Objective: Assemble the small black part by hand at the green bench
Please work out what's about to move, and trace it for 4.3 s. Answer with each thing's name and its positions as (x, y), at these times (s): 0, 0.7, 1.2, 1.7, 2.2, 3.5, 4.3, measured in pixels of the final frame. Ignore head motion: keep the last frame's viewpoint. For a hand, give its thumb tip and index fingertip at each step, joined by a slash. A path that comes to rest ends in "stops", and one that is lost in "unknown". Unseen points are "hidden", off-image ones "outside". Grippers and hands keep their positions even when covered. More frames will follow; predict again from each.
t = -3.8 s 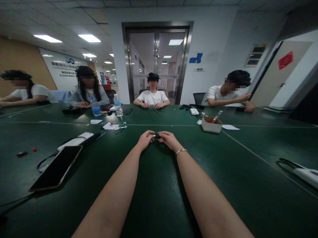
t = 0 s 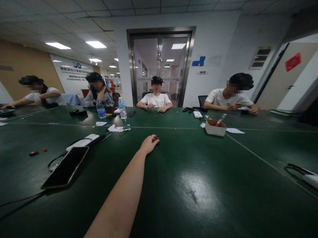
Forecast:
left hand: (164, 141)/(164, 140) (164, 141)/(163, 139) (161, 136)/(162, 136) (162, 140)/(162, 138) (161, 135)/(160, 141) (159, 134)/(158, 142) (158, 135)/(159, 137)

